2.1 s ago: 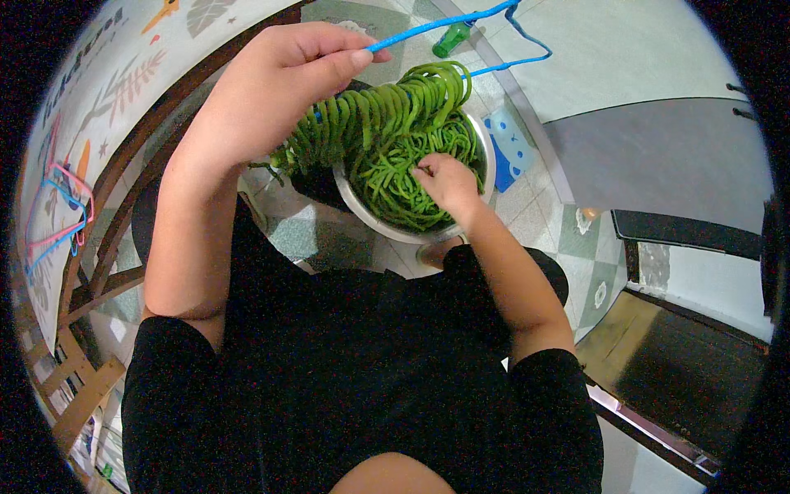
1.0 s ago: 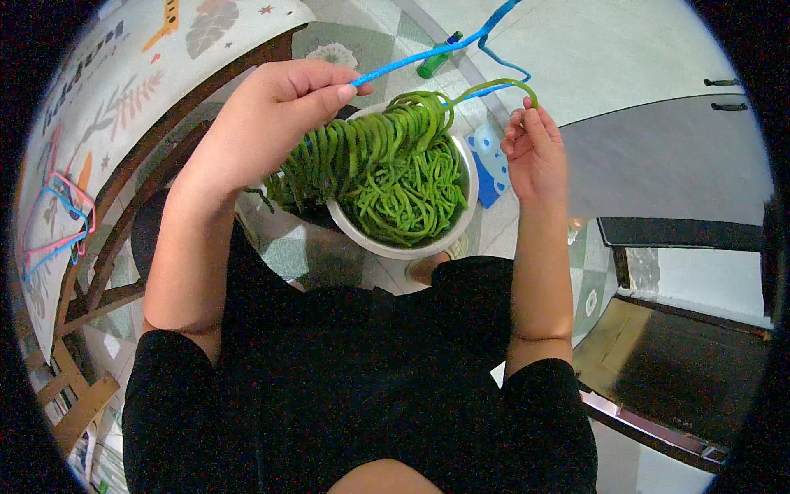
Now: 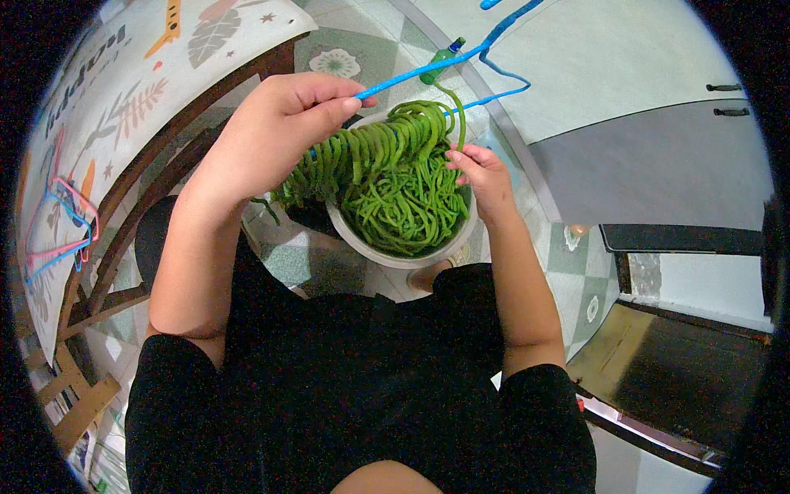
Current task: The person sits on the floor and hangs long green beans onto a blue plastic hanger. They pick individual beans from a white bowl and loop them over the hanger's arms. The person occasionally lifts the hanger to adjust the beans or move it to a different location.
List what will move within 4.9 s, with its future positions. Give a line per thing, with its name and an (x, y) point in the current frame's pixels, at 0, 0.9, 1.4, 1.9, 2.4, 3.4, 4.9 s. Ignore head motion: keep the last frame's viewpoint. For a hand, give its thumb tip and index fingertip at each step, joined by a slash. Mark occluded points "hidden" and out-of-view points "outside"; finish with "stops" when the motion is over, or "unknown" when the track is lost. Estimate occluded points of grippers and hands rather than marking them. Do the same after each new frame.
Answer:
blue plastic hanger: (421, 70) (426, 75) (423, 73) (422, 74) (420, 74) (396, 53) (404, 61)
bunch of long green beans: (365, 152) (362, 155) (358, 154) (357, 154) (357, 153) (341, 145) (347, 153)
long green bean: (462, 121) (462, 114) (455, 118) (448, 118) (446, 113) hidden hidden
long green bean: hidden hidden hidden hidden hidden (490, 183) (460, 96)
left hand: (353, 107)/(367, 104) (358, 113)/(371, 110) (354, 108)/(369, 108) (355, 110)/(368, 108) (354, 109)/(365, 107) (335, 92)/(348, 87) (341, 101)/(355, 96)
right hand: (455, 153)/(451, 149) (476, 122)/(451, 102) (470, 121)/(452, 105) (463, 124)/(452, 114) (464, 116)/(450, 97) (520, 165)/(516, 169) (442, 191)/(448, 192)

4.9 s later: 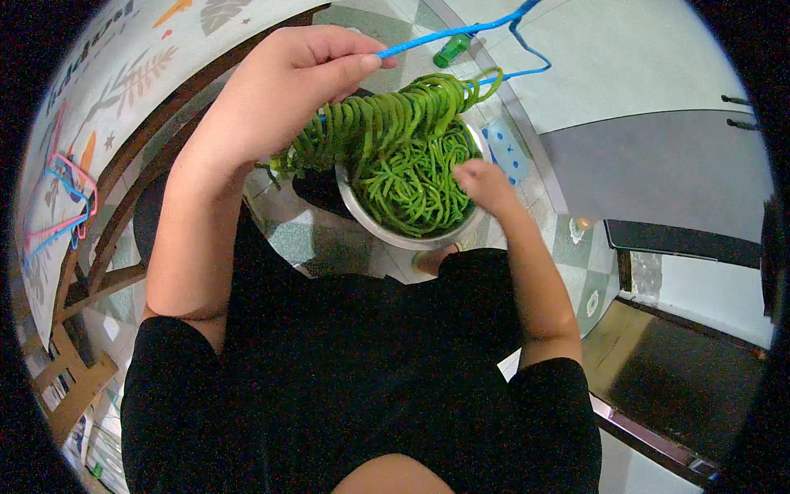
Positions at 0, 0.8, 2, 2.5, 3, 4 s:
blue plastic hanger: (439, 35) (446, 38) (440, 39) (441, 36) (444, 37) (452, 51)
long green bean: hidden (582, 129) (486, 92) hidden hidden hidden
long green bean: hidden hidden hidden (432, 196) (545, 149) (564, 72)
right hand: (457, 174)/(462, 175) (589, 139)/(580, 133) (503, 118)/(500, 120) (433, 199)/(439, 194) (550, 170)/(546, 161) (559, 95)/(560, 88)

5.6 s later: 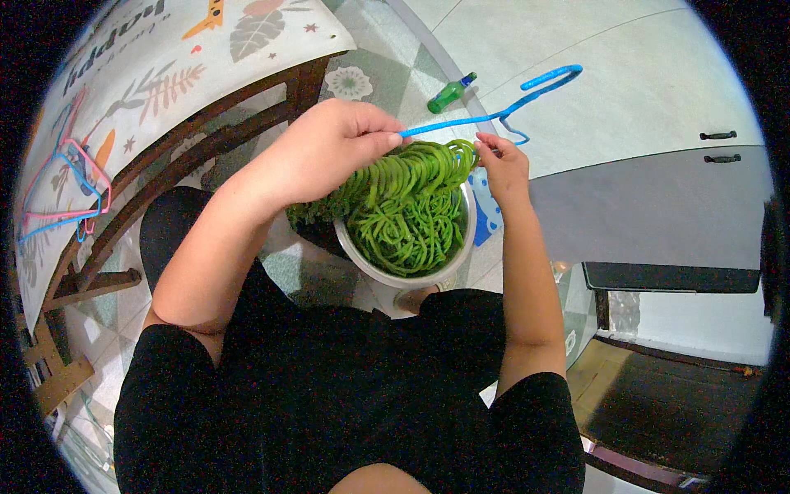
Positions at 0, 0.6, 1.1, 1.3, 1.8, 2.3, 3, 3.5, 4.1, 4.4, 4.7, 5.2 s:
blue plastic hanger: (454, 122) (439, 102) (441, 103) (442, 106) (452, 125) (449, 121) (444, 114) (448, 107) (437, 83) (432, 81) (437, 93) (447, 118)
long green bean: hidden (400, 234) (470, 212) (520, 192) (486, 145) (487, 157) (485, 159) (483, 155) hidden hidden hidden hidden
long green bean: hidden hidden hidden hidden hidden hidden hidden hidden (411, 231) (469, 213) (553, 192) (561, 158)
left hand: (395, 142)/(399, 144) (382, 123)/(388, 129) (384, 128)/(387, 123) (384, 129)/(388, 128) (394, 144)/(399, 146) (391, 141)/(396, 143) (385, 135)/(392, 134) (383, 129)/(391, 128) (365, 108)/(376, 107) (360, 106)/(372, 102) (370, 117)/(378, 113) (377, 140)/(386, 135)
right hand: (477, 143)/(478, 137) (401, 236)/(409, 230) (519, 214)/(515, 208) (581, 205)/(581, 194) (485, 162)/(489, 142) (498, 179)/(495, 174) (455, 192)/(456, 191) (482, 174)/(484, 168) (408, 240)/(417, 236) (472, 224)/(470, 227) (553, 195)/(549, 181) (558, 164)/(554, 152)

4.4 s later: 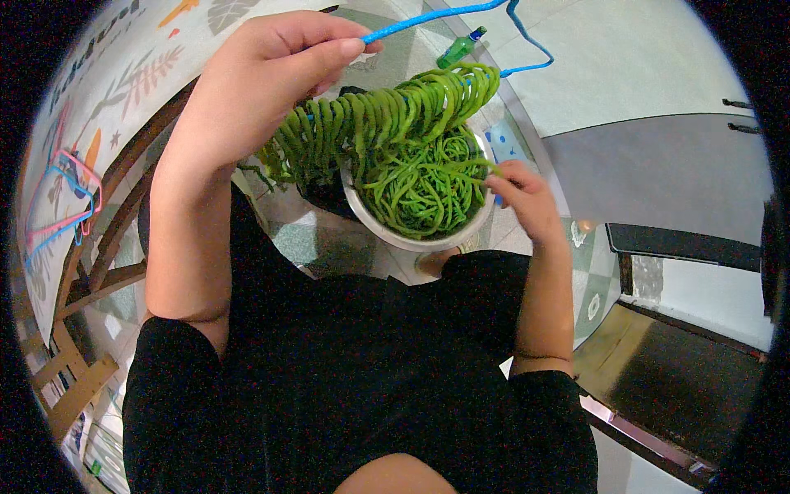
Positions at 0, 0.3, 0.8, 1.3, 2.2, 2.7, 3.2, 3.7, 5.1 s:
blue plastic hanger: (432, 15) (440, 28) (456, 54) (454, 56) (449, 45) (442, 19) (432, 9) (450, 39) (444, 36)
bunch of long green beans: (377, 119) (380, 123) (389, 134) (392, 131) (392, 126) (388, 126) (382, 118) (393, 126) (390, 127)
long green bean: (490, 168) (582, 144) (588, 108) (514, 97) (551, 113) hidden hidden hidden hidden
long green bean: hidden hidden hidden hidden hidden hidden (470, 188) (591, 120) (506, 87)
left hand: (348, 48)/(364, 45) (362, 59)/(373, 56) (373, 84)/(385, 79) (378, 82)/(389, 79) (369, 73)/(381, 70) (353, 54)/(367, 51) (342, 45)/(356, 40) (366, 68)/(373, 68) (368, 61)/(375, 62)
right hand: (494, 180)/(492, 184) (582, 148)/(576, 133) (586, 114)/(580, 101) (536, 106)/(538, 96) (509, 142)/(512, 137) (502, 129)/(501, 125) (469, 182)/(475, 189) (596, 147)/(601, 130) (447, 180)/(458, 181)

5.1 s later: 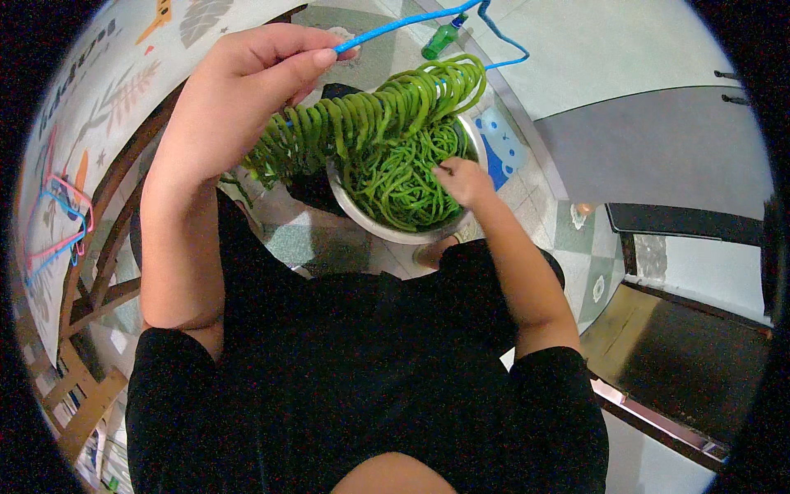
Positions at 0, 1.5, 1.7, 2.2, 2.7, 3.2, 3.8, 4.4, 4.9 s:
blue plastic hanger: (407, 21) (415, 38) (421, 43) (428, 48) (404, 17) (393, 2) (392, 9) (411, 28) (407, 31)
long green bean: hidden (605, 87) (603, 73) (509, 84) (498, 77) (500, 61) (491, 63) (501, 77) hidden
long green bean: hidden hidden hidden hidden hidden hidden (501, 165) (581, 105) (555, 87)
left hand: (329, 56)/(340, 56) (335, 72)/(346, 75) (343, 78)/(353, 75) (353, 80)/(363, 78) (320, 54)/(332, 52) (308, 44)/(324, 38) (312, 49)/(329, 47) (329, 67)/(338, 59) (327, 73)/(338, 66)
right hand: (437, 169)/(448, 171) (614, 100)/(609, 93) (611, 87)/(609, 80) (517, 92)/(516, 85) (487, 135)/(486, 137) (457, 179)/(459, 176) (508, 160)/(507, 162) (600, 101)/(590, 102) (581, 84)/(578, 86)

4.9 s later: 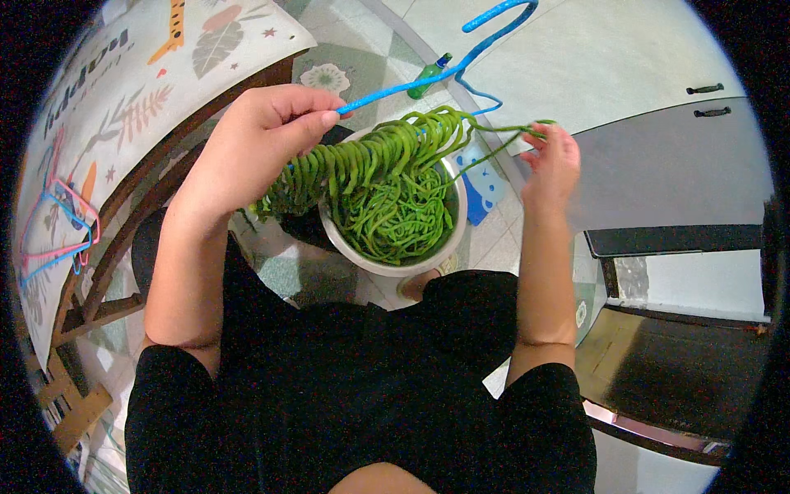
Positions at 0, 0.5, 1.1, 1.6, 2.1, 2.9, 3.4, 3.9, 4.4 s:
blue plastic hanger: (400, 88) (410, 103) (411, 101) (414, 100) (411, 106) (412, 95) (418, 97) (417, 94) (421, 90)
bunch of long green beans: (360, 161) (367, 167) (371, 166) (378, 166) (378, 170) (372, 167) (369, 172) (372, 170) (379, 170)
long green bean: (528, 128) (464, 126) (483, 127) (483, 133) (492, 131) (506, 125) (506, 126) (516, 126) (529, 126)
left hand: (332, 123)/(340, 116) (345, 133)/(352, 125) (344, 130)/(352, 126) (340, 130)/(348, 125) (341, 136)/(349, 129) (339, 128)/(346, 121) (343, 128)/(353, 119) (342, 126)/(352, 116) (342, 122)/(352, 114)
right hand: (552, 124)/(550, 126) (460, 131)/(458, 102) (515, 140)/(512, 132) (478, 142)/(478, 144) (497, 143)/(506, 137) (429, 157)/(430, 136) (377, 172)/(383, 142) (404, 171)/(417, 137) (451, 146)/(454, 124)

